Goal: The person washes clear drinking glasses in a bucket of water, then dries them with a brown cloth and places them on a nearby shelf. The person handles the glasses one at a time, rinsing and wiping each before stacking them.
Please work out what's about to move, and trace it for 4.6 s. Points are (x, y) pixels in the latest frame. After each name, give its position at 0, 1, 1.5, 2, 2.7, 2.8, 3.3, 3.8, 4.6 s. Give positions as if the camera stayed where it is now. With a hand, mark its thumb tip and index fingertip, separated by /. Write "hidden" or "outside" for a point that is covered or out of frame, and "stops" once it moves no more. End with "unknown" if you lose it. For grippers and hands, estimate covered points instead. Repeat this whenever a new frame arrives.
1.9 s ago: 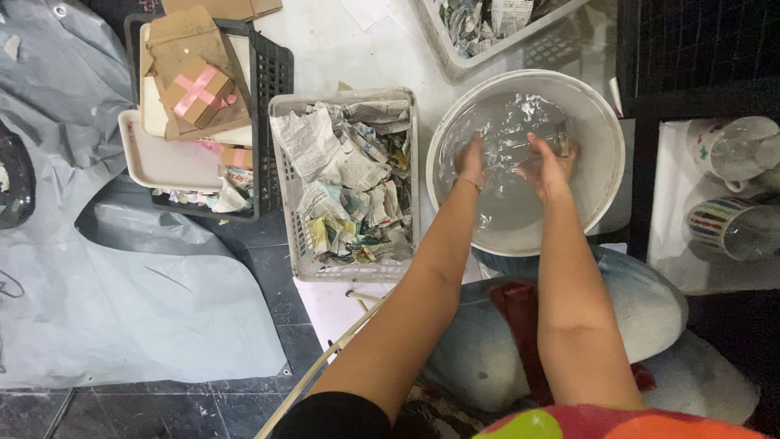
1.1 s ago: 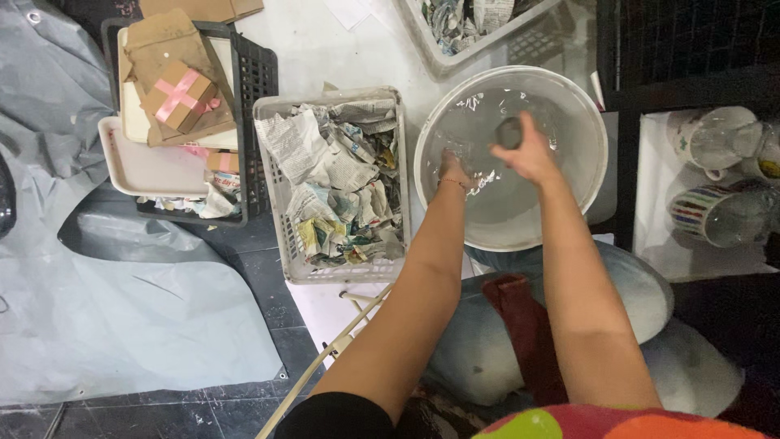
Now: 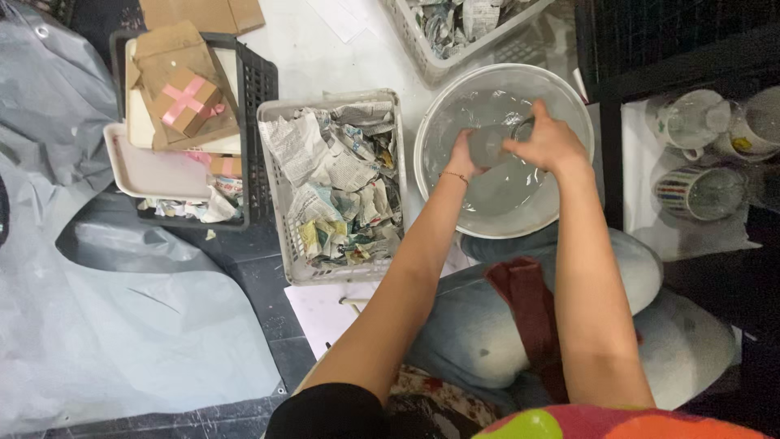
tall clear drinking glass: (498, 143) (504, 165) (484, 182) (481, 183) (458, 207) (458, 212) (433, 210) (433, 208) hidden
dark brown cloth: (531, 315) (531, 315) (518, 301) (588, 306) (514, 242) (511, 228) (503, 221) (522, 232) (470, 237)
left hand: (469, 127)/(485, 132) (469, 129)/(474, 142) (500, 191)/(478, 139) (489, 173)/(488, 148) (457, 174)/(508, 191) (448, 179)/(506, 190) (403, 196)/(483, 174) (409, 204)/(461, 156) (479, 315)/(505, 275)
right hand: (507, 150)/(535, 112) (497, 190)/(549, 162) (495, 348)/(528, 333) outside (569, 304)/(566, 298) (551, 297)/(556, 292) (542, 319)/(553, 313) (516, 307)/(514, 264) (454, 376)/(586, 375)

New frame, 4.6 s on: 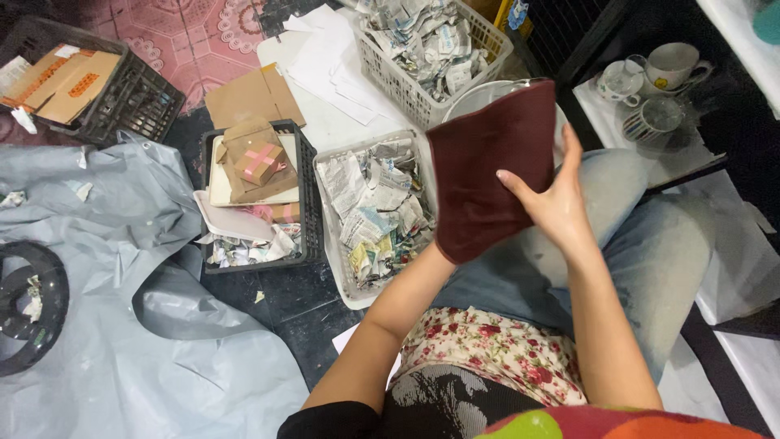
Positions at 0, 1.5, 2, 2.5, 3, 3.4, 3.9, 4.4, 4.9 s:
tall clear drinking glass: hidden (505, 183) (517, 197) (534, 185) (536, 225) (528, 196) (581, 226) (537, 216) (456, 169)
dark brown cloth: (490, 165) (507, 190) (516, 203) (538, 199) (536, 238) (530, 194) (563, 264) (531, 269) (539, 240)
left hand: (515, 195)/(522, 172) (511, 204)/(508, 149) (503, 208)/(513, 145) (570, 215)/(516, 136) (534, 261)/(571, 182) (559, 226)/(517, 133) (571, 301)/(596, 218) (539, 238)/(560, 168) (444, 162)/(434, 110)
right hand: (504, 173)/(570, 119) (485, 219)/(559, 174) (495, 253)/(509, 206) (505, 226)/(528, 195) (522, 295)/(512, 236) (498, 240)/(532, 200) (563, 295)/(556, 239) (544, 290)/(527, 234) (542, 246)/(547, 215)

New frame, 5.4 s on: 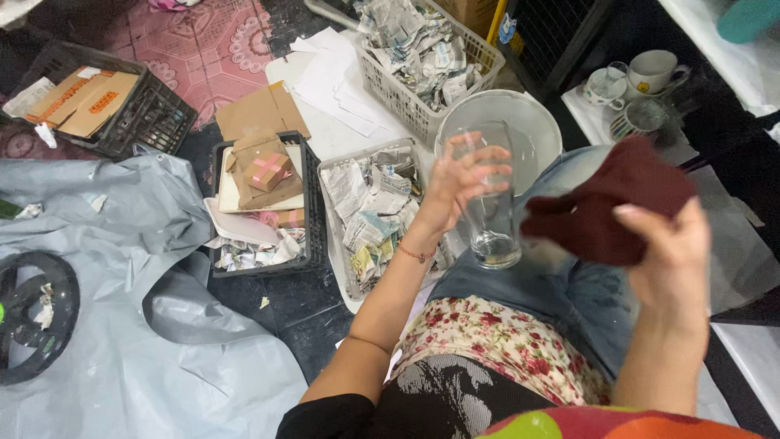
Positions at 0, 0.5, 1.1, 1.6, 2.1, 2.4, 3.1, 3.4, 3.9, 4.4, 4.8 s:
tall clear drinking glass: (486, 195) (507, 213) (538, 224) (566, 211) (564, 226) (587, 255) (595, 261) (587, 272) (556, 255) (532, 229) (523, 229)
dark brown cloth: (612, 207) (528, 192) (596, 222) (625, 219) (590, 232) (577, 239) (584, 254) (566, 253) (534, 230) (523, 222) (509, 219)
left hand: (461, 163)/(478, 133) (538, 239)/(529, 195) (512, 196)/(540, 176) (498, 169)/(504, 171) (505, 179)/(510, 180) (530, 202)/(535, 206) (529, 196)/(548, 209) (537, 208)/(550, 215) (498, 181)/(518, 188) (494, 181)/(504, 162) (489, 184)/(503, 157)
right hand: (619, 211)/(639, 166) (521, 250)/(540, 196) (587, 233)/(585, 227) (619, 263)/(631, 222) (601, 281)/(579, 247) (565, 266)/(529, 239) (610, 297)/(586, 254) (571, 293)/(557, 243) (541, 267)/(536, 229) (526, 251)/(538, 211) (506, 251)/(520, 208)

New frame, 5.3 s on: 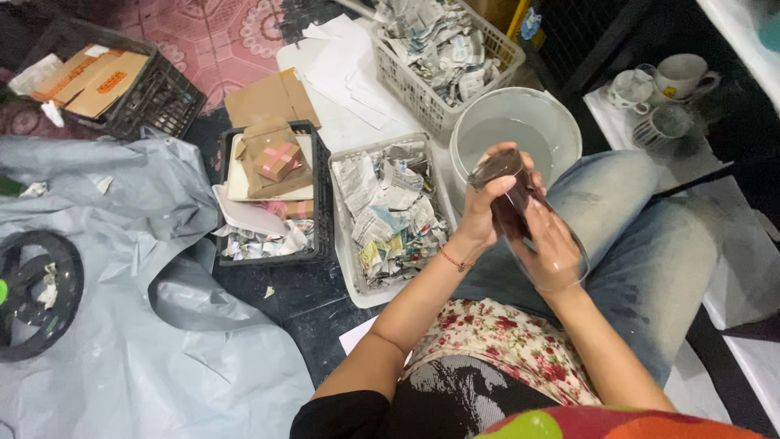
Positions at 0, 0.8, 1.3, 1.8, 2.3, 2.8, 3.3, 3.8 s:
tall clear drinking glass: (531, 219) (509, 207) (524, 203) (530, 210) (498, 188) (506, 192) (494, 188) (526, 209)
dark brown cloth: (514, 201) (499, 207) (544, 233) (541, 226) (568, 271) (654, 248) (541, 195) (571, 226)
left hand: (508, 181)/(512, 152) (466, 153)/(479, 136) (499, 159)/(519, 132) (516, 177)/(529, 153) (469, 148)/(488, 144) (476, 155)/(498, 160) (479, 158)/(496, 160) (500, 176)/(498, 170)
right hand: (515, 226)/(528, 201) (484, 259)/(497, 205) (524, 263)/(538, 218) (540, 260)/(539, 205) (576, 276)/(578, 240) (674, 214)/(711, 198) (569, 261)/(561, 188) (568, 225)/(562, 182)

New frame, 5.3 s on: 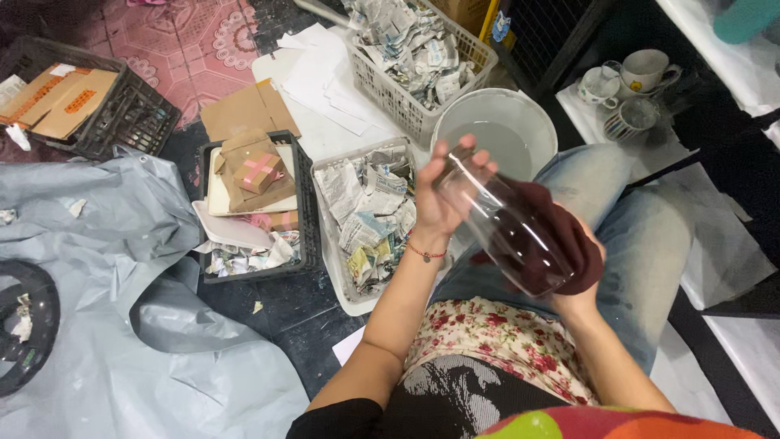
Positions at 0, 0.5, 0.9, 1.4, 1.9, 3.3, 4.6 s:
tall clear drinking glass: (509, 226) (504, 225) (543, 216) (547, 203) (551, 206) (609, 216) (561, 192)
dark brown cloth: (546, 238) (557, 220) (566, 238) (656, 257) (596, 270) (683, 266) (736, 231)
left hand: (435, 163)/(443, 154) (488, 173)/(489, 167) (482, 178)/(478, 162) (477, 174)/(473, 162) (490, 175)/(488, 163) (530, 198)/(540, 189) (538, 194)/(580, 189)
right hand: (540, 230)/(543, 201) (548, 258)/(549, 212) (591, 223)/(565, 207) (588, 262)/(586, 220) (576, 285)/(586, 239) (684, 249)/(686, 234) (719, 226)/outside

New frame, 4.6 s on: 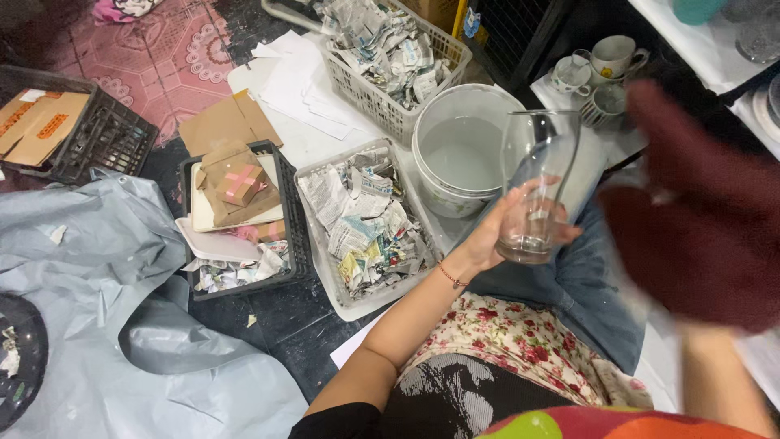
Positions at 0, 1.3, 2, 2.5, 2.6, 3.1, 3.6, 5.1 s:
tall clear drinking glass: (536, 185) (604, 170) (601, 194) (596, 203) (597, 207) (594, 208) (592, 209) (741, 303)
dark brown cloth: (697, 213) (580, 225) (577, 256) (569, 261) (569, 264) (562, 265) (560, 266) (690, 390)
left hand: (513, 189)/(555, 181) (546, 222)/(528, 211) (572, 288)/(544, 162) (565, 323)/(543, 163) (563, 324)/(543, 165) (551, 331)/(544, 173) (539, 337)/(541, 176) (741, 284)/outside
right hand: (682, 209)/(737, 152) (555, 210)/(571, 192) (549, 253)/(554, 218) (535, 252)/(544, 228) (535, 253)/(546, 229) (531, 254)/(545, 227) (526, 259)/(538, 224) (623, 351)/(685, 317)

